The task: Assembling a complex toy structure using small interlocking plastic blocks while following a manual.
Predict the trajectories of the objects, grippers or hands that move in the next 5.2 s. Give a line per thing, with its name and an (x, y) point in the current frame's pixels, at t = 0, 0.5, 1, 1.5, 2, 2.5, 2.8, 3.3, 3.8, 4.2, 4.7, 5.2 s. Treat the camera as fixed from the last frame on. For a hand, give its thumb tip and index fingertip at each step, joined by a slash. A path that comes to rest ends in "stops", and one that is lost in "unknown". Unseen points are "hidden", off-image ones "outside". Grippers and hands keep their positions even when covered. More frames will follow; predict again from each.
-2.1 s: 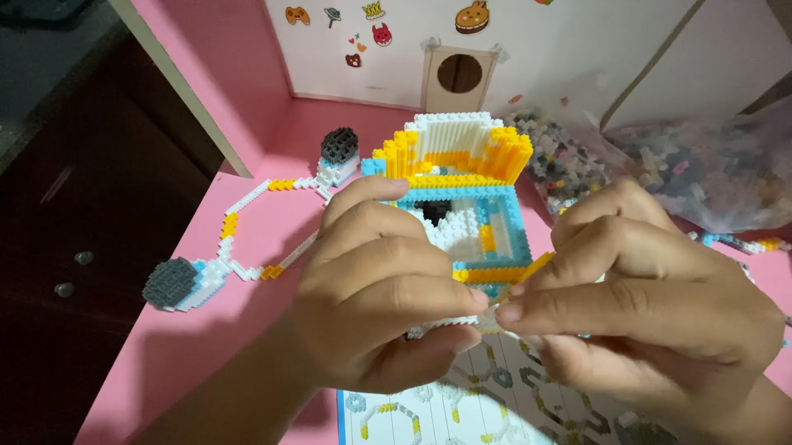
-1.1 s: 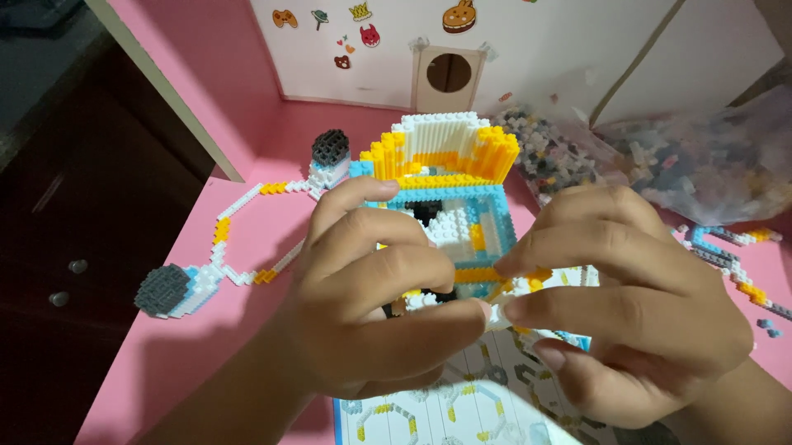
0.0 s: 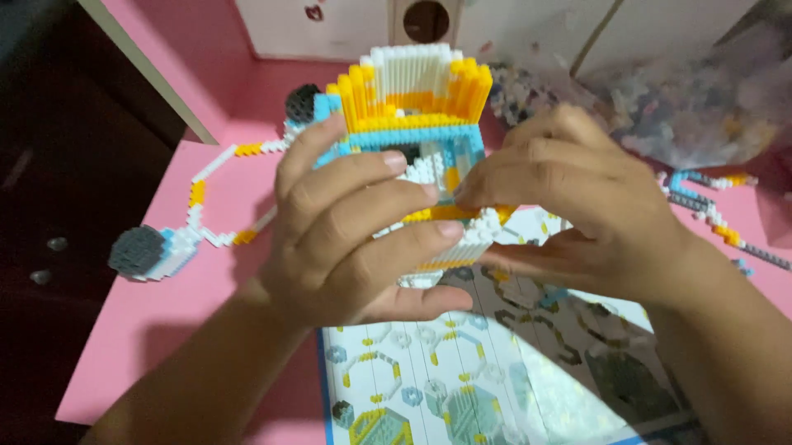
blue, yellow and white block structure: (415, 167) (432, 166) (421, 167) (418, 164) (421, 167) (419, 179) (418, 181) (416, 183) (416, 183) (417, 183) (416, 174) (412, 174)
left hand: (473, 306)/(446, 225) (457, 282)/(439, 226) (430, 289)/(384, 226) (416, 284)/(401, 223) (415, 284)/(398, 225) (412, 296)/(401, 222) (414, 291)/(403, 224) (423, 279)/(413, 224) (422, 285)/(419, 223) (424, 285)/(425, 223) (410, 294)/(405, 228) (404, 305)/(381, 245)
right hand: (474, 258)/(469, 195) (466, 260)/(471, 210) (448, 275)/(437, 209) (545, 276)/(562, 268) (576, 284)/(562, 282) (546, 287)/(562, 270) (547, 272)/(554, 274) (506, 290)/(569, 278) (508, 290)/(532, 273) (506, 294)/(497, 255) (576, 257)/(582, 258) (630, 344)/(638, 326)

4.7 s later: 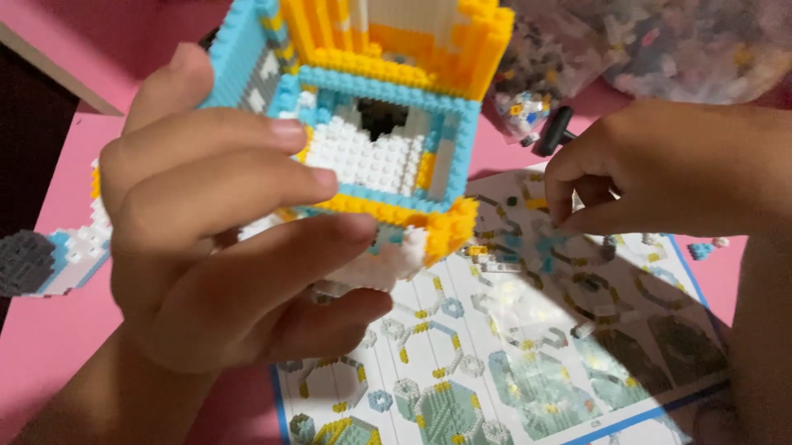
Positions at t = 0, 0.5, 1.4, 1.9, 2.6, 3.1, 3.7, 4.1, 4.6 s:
blue, yellow and white block structure: (365, 142) (365, 141) (330, 137) (329, 135) (336, 125) (334, 122) (334, 126) (339, 129) (360, 129)
tiny white block: hidden hidden hidden hidden (436, 253) (431, 252) (420, 256) (426, 259) hidden
left hand: (366, 314)/(354, 222) (363, 318)/(327, 241) (394, 298)/(375, 252) (397, 286)/(376, 262) (374, 257)/(369, 290) (336, 260)/(376, 290) (359, 258)/(365, 287) (374, 246)/(390, 268) (376, 231)/(429, 269)
right hand: (570, 227)/(577, 227) (627, 320)/(637, 300) (572, 329)/(575, 329) unknown

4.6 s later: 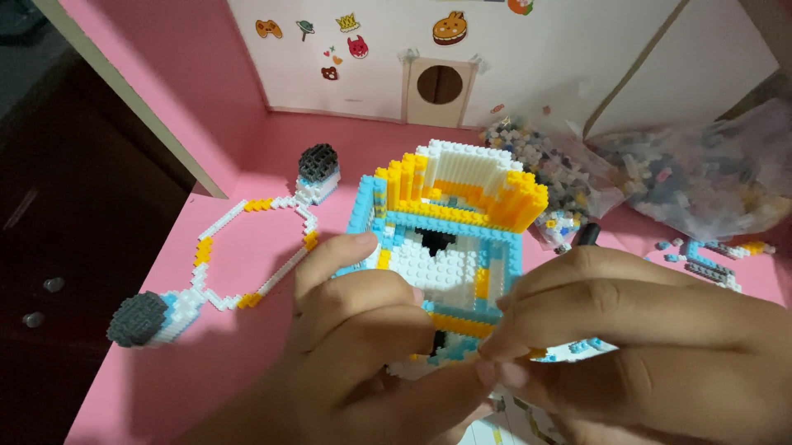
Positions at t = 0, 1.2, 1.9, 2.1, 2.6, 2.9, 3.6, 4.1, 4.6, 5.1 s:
small black toy hammer: (588, 235) (588, 235) (588, 235) (644, 278) (753, 260) (712, 381) (632, 339) (648, 360) (731, 264) outside
left hand: (446, 337)/(490, 374) (463, 377)/(484, 371) (440, 389)/(474, 338) (441, 394)/(475, 338) (438, 404)/(446, 349) (441, 396)/(445, 345) (444, 398)/(450, 344) stops
right hand: (496, 372)/(494, 377) (522, 396)/(497, 379) (669, 303)/(684, 299) (687, 284)/(689, 274) (730, 224)/(710, 186) (666, 226)/(647, 201) (641, 202)/(649, 200) (647, 203)/(636, 205) (656, 204)/(664, 192) (627, 210)/(646, 204)

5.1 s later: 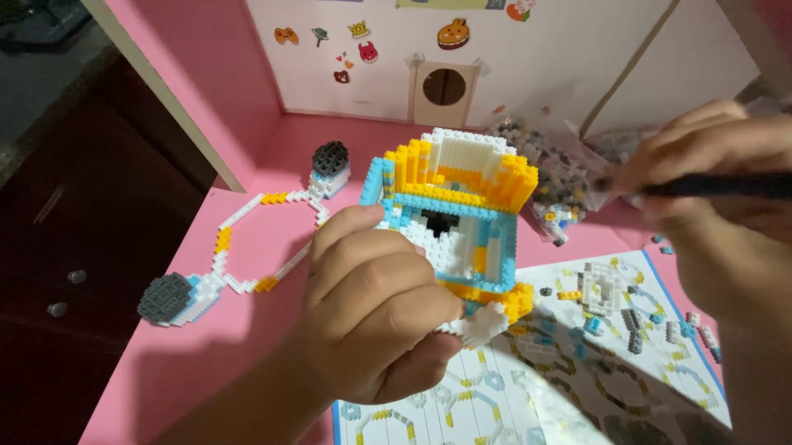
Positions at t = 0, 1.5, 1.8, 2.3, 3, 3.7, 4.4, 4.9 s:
small black toy hammer: (718, 185) (746, 144) (610, 267) (589, 265) (573, 255) (574, 264) stops
left hand: (445, 342)/(449, 307) (446, 342)/(460, 305) (453, 310)/(481, 305) (458, 307)/(487, 310) (488, 335)/(480, 312) (484, 335)/(486, 304) (448, 365)/(452, 290) (453, 366)/(453, 289)
right hand: (611, 194)/(628, 188) (677, 195)/(673, 184) (664, 270)/(658, 267) (642, 268)/(640, 272) (629, 260)/(615, 252) (603, 293)/(628, 280) (647, 294)/(649, 295) (544, 376)/(559, 335)

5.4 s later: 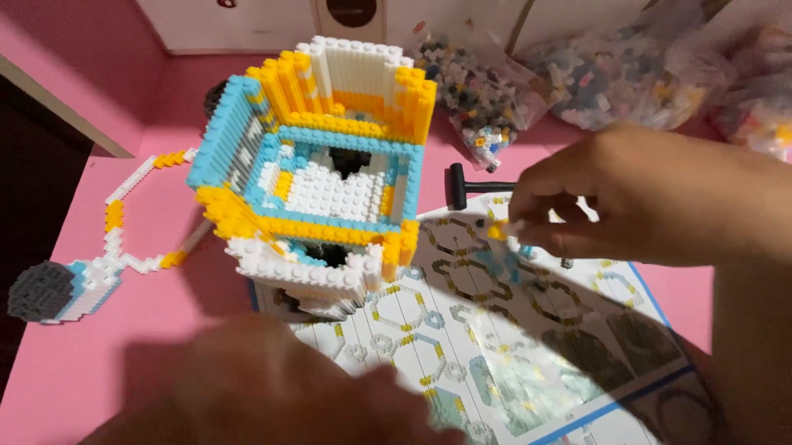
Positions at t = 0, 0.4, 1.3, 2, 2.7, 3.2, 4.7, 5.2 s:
blue, yellow and white block structure: (328, 183) (328, 183) (340, 188) (344, 188) (344, 191) (346, 190) (358, 217) (357, 221)
small white and yellow block piece: (507, 230) (534, 273) (534, 273) hidden hidden hidden hidden hidden
left hand: (255, 346)/(272, 371) (430, 356)/(413, 308) (362, 284)/(343, 251) (369, 298)/(346, 244) (376, 294)/(338, 237) (397, 297)/(352, 231) (386, 349)/(345, 280) (319, 359)/(351, 281)
right hand: (535, 245)/(533, 246) (587, 288)/(569, 256) (599, 343)/(589, 334) (537, 336)/(520, 324) (530, 298)/(510, 290) (527, 301)/(505, 287) stops

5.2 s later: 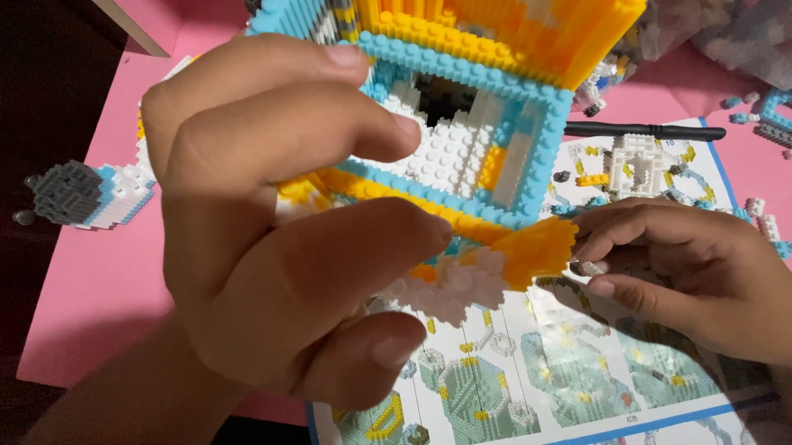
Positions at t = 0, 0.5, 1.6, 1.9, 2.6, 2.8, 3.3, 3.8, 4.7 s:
blue, yellow and white block structure: (436, 142) (435, 140) (437, 138) (436, 138) (429, 101) (420, 94) (431, 127) (433, 134) (439, 122)
left hand: (373, 338)/(419, 225) (396, 331)/(425, 228) (435, 350)/(437, 224) (442, 347)/(440, 228) (448, 346)/(348, 188) (482, 333)/(285, 57) (503, 296)/(388, 125) (417, 348)/(443, 193) (429, 357)/(460, 238)
right hand: (602, 284)/(579, 262) (603, 287)/(580, 264) (603, 290)/(579, 267) (602, 292)/(579, 269) (594, 296)/(574, 280) (594, 293)/(578, 282) (600, 293)/(577, 272) (601, 298)/(580, 276) (612, 282)/(585, 262)

